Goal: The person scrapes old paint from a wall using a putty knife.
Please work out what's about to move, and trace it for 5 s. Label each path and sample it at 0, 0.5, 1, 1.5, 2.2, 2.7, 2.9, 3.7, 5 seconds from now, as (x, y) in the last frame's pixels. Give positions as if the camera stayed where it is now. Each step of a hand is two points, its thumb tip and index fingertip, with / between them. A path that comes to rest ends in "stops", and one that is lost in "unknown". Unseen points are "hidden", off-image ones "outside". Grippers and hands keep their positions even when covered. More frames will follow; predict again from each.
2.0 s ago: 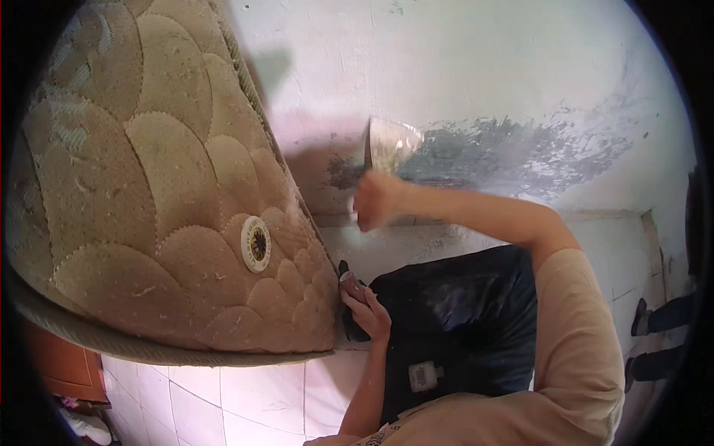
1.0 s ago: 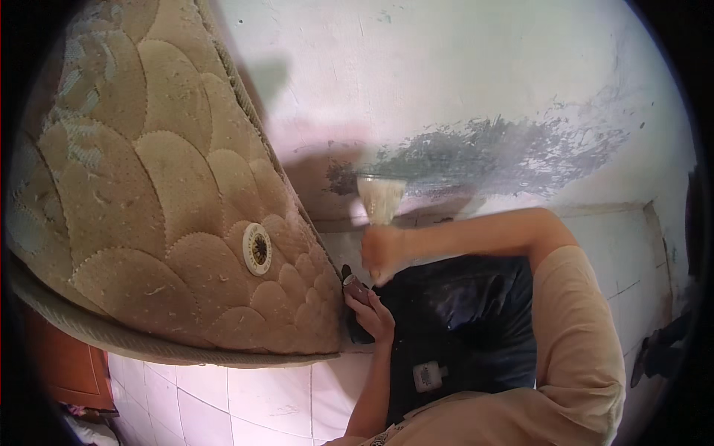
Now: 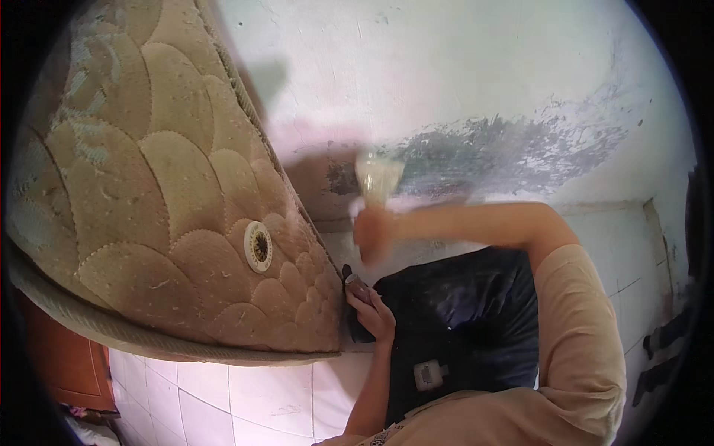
putty knife with wooden handle: (377, 192) (368, 224) (366, 198) (369, 178) (461, 228) (467, 233) (466, 232) (465, 232) (475, 192)
pinkish smartphone: (358, 290) (354, 295) (354, 292) (352, 289) (365, 282) (362, 281) (363, 276) (363, 281) (353, 281)
right hand: (371, 251)/(376, 236) (366, 281)/(368, 263) (360, 266)/(363, 250) (362, 247)/(365, 229) (417, 261)/(426, 250) (427, 265)/(428, 251) (425, 262)/(429, 250) (425, 255)/(425, 246) (469, 176)/(467, 203)

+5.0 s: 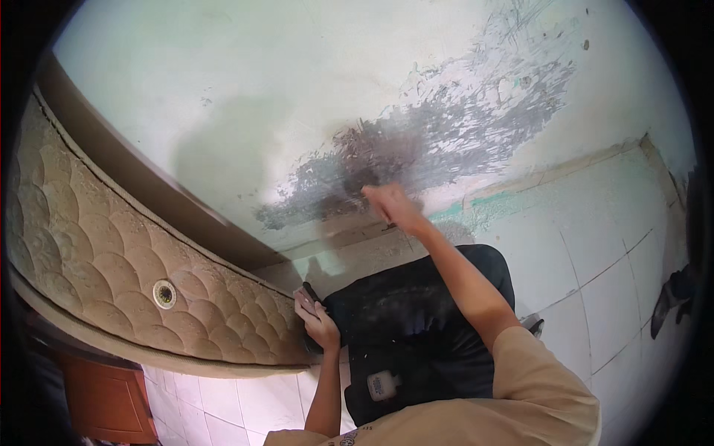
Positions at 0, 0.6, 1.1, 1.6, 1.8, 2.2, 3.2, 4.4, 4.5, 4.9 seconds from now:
putty knife with wooden handle: (382, 201) (495, 114) (508, 109) (466, 101) (503, 109) (467, 101) (465, 103) (492, 110) (470, 105) (435, 107)
right hand: (367, 188)/(380, 213) (583, 109)/(561, 125) (577, 117)/(558, 132) (552, 102)/(529, 122) (585, 125)/(564, 139) (546, 98)/(521, 115) (544, 97)/(514, 116) (576, 121)/(547, 137) (551, 106)/(524, 124) (503, 85)/(478, 109)

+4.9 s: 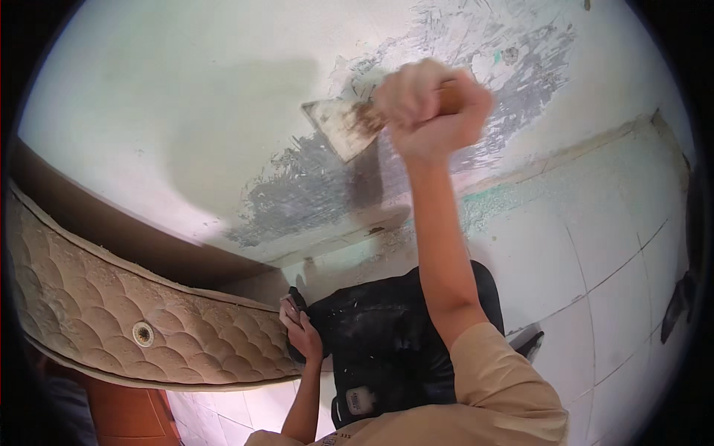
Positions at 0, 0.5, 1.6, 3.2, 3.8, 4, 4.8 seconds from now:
putty knife with wooden handle: (368, 117) (444, 112) (474, 107) (300, 209) (315, 187) (344, 207) (341, 220)
right hand: (472, 68)/(435, 108) (580, 115)/(530, 143) (604, 129)/(560, 147) (269, 205)/(321, 211) (284, 211)/(328, 184) (290, 160)/(330, 159) (281, 159)/(312, 162)

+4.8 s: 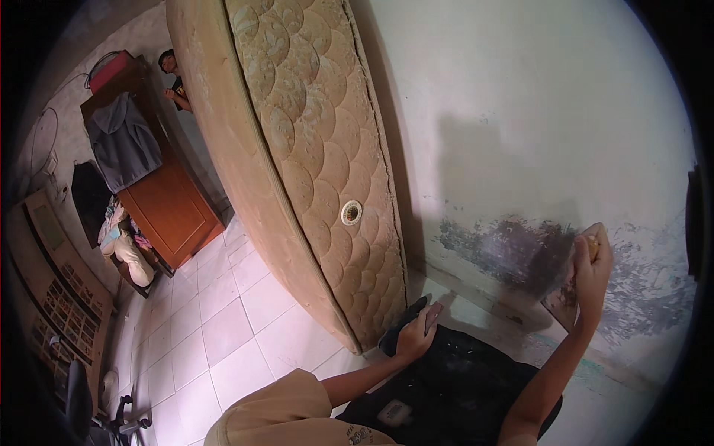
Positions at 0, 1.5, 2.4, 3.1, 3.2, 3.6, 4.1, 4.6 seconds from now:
putty knife with wooden handle: (569, 292) (653, 298) (629, 267) (577, 249) (578, 252) (587, 271) (591, 276) (594, 279)

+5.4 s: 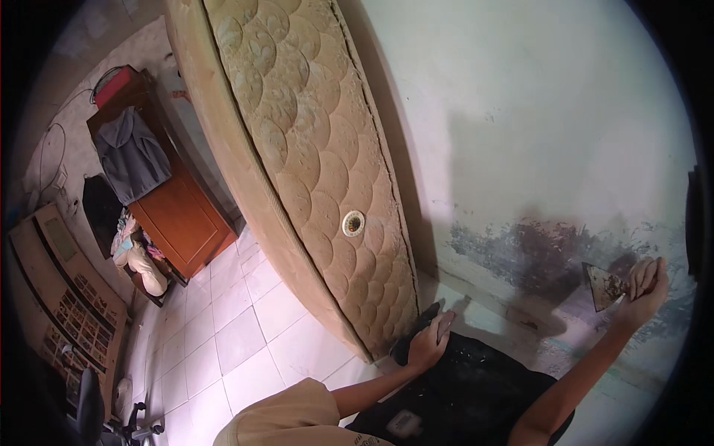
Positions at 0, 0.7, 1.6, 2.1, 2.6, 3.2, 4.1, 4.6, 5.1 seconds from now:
putty knife with wooden handle: (616, 285) (624, 286) hidden hidden (647, 276) (661, 300) (654, 290) (640, 273) (653, 288)
right hand: (661, 259)/(647, 285) (672, 270)/(660, 289) unknown

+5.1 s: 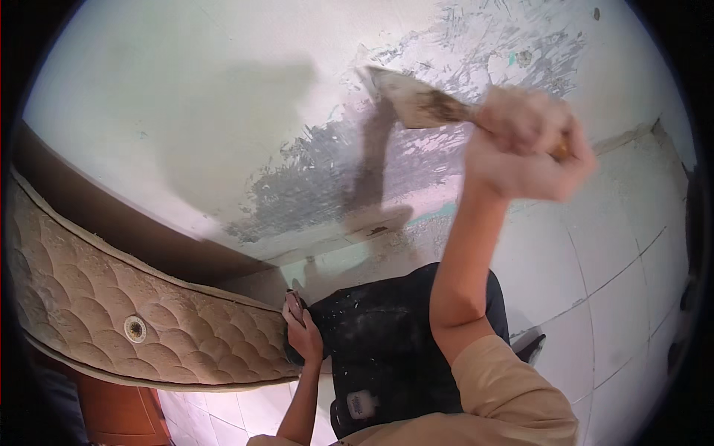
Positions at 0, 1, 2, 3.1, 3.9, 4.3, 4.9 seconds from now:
putty knife with wooden handle: (452, 109) (420, 117) (418, 118) (372, 123) (419, 124) (407, 126) (420, 123)
right hand: (565, 121)/(530, 146) (540, 109)/(505, 142) (526, 111)/(495, 136) (462, 108)/(450, 146) (503, 114)/(465, 150) (492, 119)/(460, 147) (512, 107)/(478, 143)

